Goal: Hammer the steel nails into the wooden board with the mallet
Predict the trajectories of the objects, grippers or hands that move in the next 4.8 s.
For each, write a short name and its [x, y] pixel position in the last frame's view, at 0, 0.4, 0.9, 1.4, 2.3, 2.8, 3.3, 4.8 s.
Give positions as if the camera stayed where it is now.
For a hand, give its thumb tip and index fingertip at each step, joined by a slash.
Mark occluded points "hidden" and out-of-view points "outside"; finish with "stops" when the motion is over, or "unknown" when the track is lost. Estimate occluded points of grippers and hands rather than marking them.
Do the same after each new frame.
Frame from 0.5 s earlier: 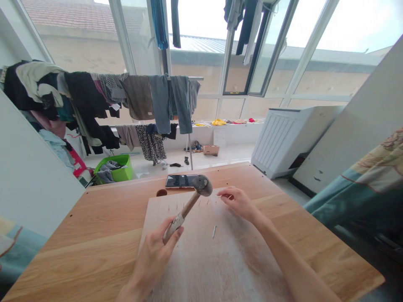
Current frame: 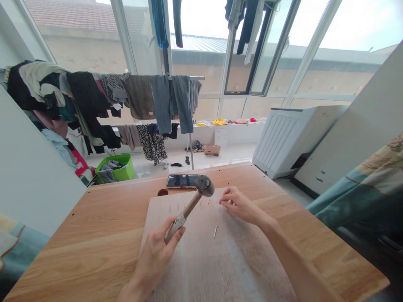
rubber mallet with white grip: [191, 205] [191, 205] [191, 205] [198, 207] [198, 204] [198, 203] [197, 202] [214, 207]
steel nail: [215, 232] [215, 232] [215, 232] [215, 232] [215, 232] [217, 227] [226, 196] [228, 204]
left hand: [183, 227]/[181, 227] [183, 226]/[182, 228] [183, 228]/[182, 228] [189, 226]/[189, 225] [192, 223]/[191, 224] [191, 224]/[191, 225] [191, 223]/[190, 223] [205, 223]/[205, 222]
right hand: [223, 202]/[218, 206] [220, 199]/[214, 194] [218, 200]/[215, 199] [219, 201]/[215, 192] [223, 198]/[225, 198] [226, 229]/[214, 224] [228, 197]/[224, 196] [230, 203]/[226, 193]

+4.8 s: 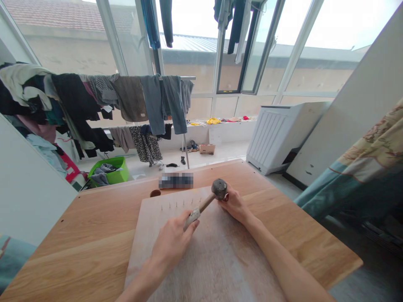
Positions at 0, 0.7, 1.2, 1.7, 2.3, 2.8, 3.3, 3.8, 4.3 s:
rubber mallet with white grip: [205, 205] [209, 247] [189, 269] stops
pale wooden board: [200, 247] [200, 247] [198, 249] [234, 238] [263, 232] [228, 241] [181, 253] stops
left hand: [195, 221]/[196, 220] [180, 269]/[190, 251] unknown
right hand: [221, 200]/[217, 190] [239, 203]/[233, 187] [257, 248]/[246, 234] [286, 229]/[276, 220] [315, 219]/[311, 209] [291, 237]/[283, 224] [233, 228]/[226, 215] [197, 202]/[190, 200] [187, 205]/[184, 209]

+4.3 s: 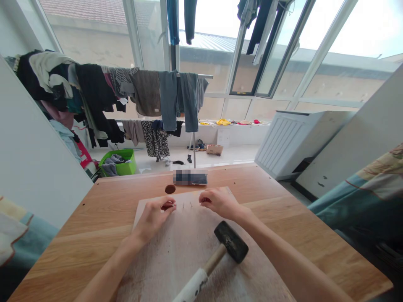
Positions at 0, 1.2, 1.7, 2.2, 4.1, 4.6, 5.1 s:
rubber mallet with white grip: [210, 265] [210, 265] [210, 265] [210, 265] hidden hidden [162, 221]
pale wooden board: [196, 249] [196, 249] [187, 254] [125, 265] [200, 248] stops
steel nail: hidden [179, 213] [179, 213] [179, 213] [179, 213] [188, 212] [215, 192]
left hand: [177, 206]/[177, 205] [151, 250]/[157, 232] [116, 289]/[121, 256] [27, 301]/[35, 280] unknown
right hand: [204, 202]/[201, 206] [219, 211]/[214, 208] [237, 229]/[233, 216] [182, 264]/[178, 233] [252, 232]/[242, 220] [194, 209]/[190, 211] [217, 192]/[213, 194]

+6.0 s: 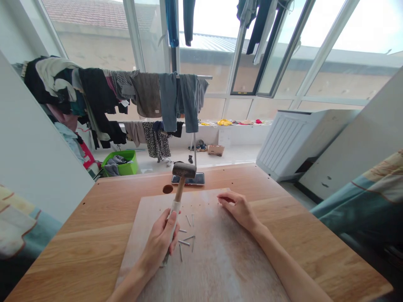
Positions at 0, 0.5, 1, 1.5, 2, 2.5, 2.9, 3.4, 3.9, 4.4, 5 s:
rubber mallet with white grip: [178, 200] [185, 199] [201, 208] [201, 208] [174, 198] [177, 199] [177, 198] [180, 200] [192, 212] [173, 207] [159, 204]
steel nail: [188, 221] [188, 221] [188, 221] [188, 221] [188, 221] [188, 221] [188, 221] [188, 221] [188, 221] [188, 221] [189, 202]
left hand: [176, 212]/[180, 215] [184, 214]/[181, 224] [191, 227]/[190, 230] [189, 227]/[190, 228] [172, 217]/[172, 213] [173, 218]/[174, 213] [173, 218]/[174, 214] [175, 219]/[175, 217] [182, 231]/[184, 229] [165, 227]/[162, 223] [155, 223]/[156, 218]
right hand: [219, 199]/[216, 199] [220, 201]/[217, 193] [220, 203]/[218, 185] [220, 204]/[218, 186] [197, 213]/[194, 211] [204, 216]/[197, 216] [213, 199]/[210, 201] [212, 204]/[207, 200] [215, 204]/[210, 187] [214, 198]/[211, 188] [195, 206]/[190, 206]

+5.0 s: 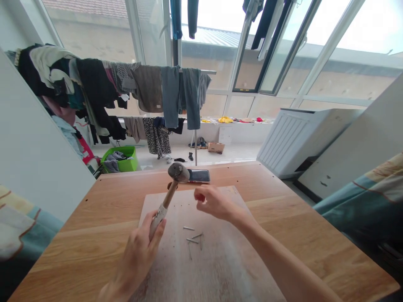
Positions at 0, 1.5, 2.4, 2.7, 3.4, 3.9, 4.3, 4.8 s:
rubber mallet with white grip: [166, 201] [189, 215] [171, 207] [172, 207] [172, 208] [176, 215] [179, 215] [158, 205]
steel nail: [196, 200] [205, 205] [205, 201] stops
steel nail: [201, 241] [201, 241] [201, 239] [201, 238] [196, 199] [196, 203] [197, 205] [196, 201]
left hand: [164, 221]/[163, 216] [178, 236]/[181, 228] [166, 224]/[166, 218] [167, 226]/[168, 218] [167, 229]/[170, 219] [166, 236]/[171, 226] [168, 236]/[171, 231] [155, 227]/[155, 220]
right hand: [203, 203]/[197, 204] [210, 201]/[203, 182] [201, 236]/[201, 230] [207, 237]/[197, 232] [201, 203]/[194, 200] [200, 201]/[195, 188] [200, 204]/[194, 184] [202, 241]/[195, 243]

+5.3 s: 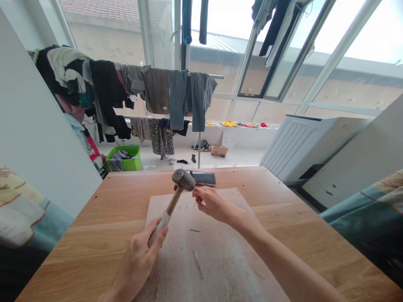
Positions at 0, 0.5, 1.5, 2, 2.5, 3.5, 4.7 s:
rubber mallet with white grip: [171, 207] [171, 208] [177, 219] [177, 220] [160, 208] [161, 214] [154, 220]
steel nail: [196, 198] [194, 202] [196, 208] [197, 208] hidden hidden [195, 205]
steel nail: [195, 231] [195, 231] [195, 231] [195, 231] [188, 224] [187, 207] [188, 207]
left hand: [167, 229]/[168, 221] [167, 228]/[167, 220] [165, 240]/[169, 229] [165, 240]/[169, 229] [155, 224]/[154, 217] [152, 236]/[154, 225] [146, 242]/[150, 227]
right hand: [203, 202]/[194, 201] [198, 201]/[191, 200] [197, 208]/[194, 179] [199, 208]/[194, 181] [193, 230]/[186, 228] [190, 207]/[184, 193] [191, 276]/[196, 282]

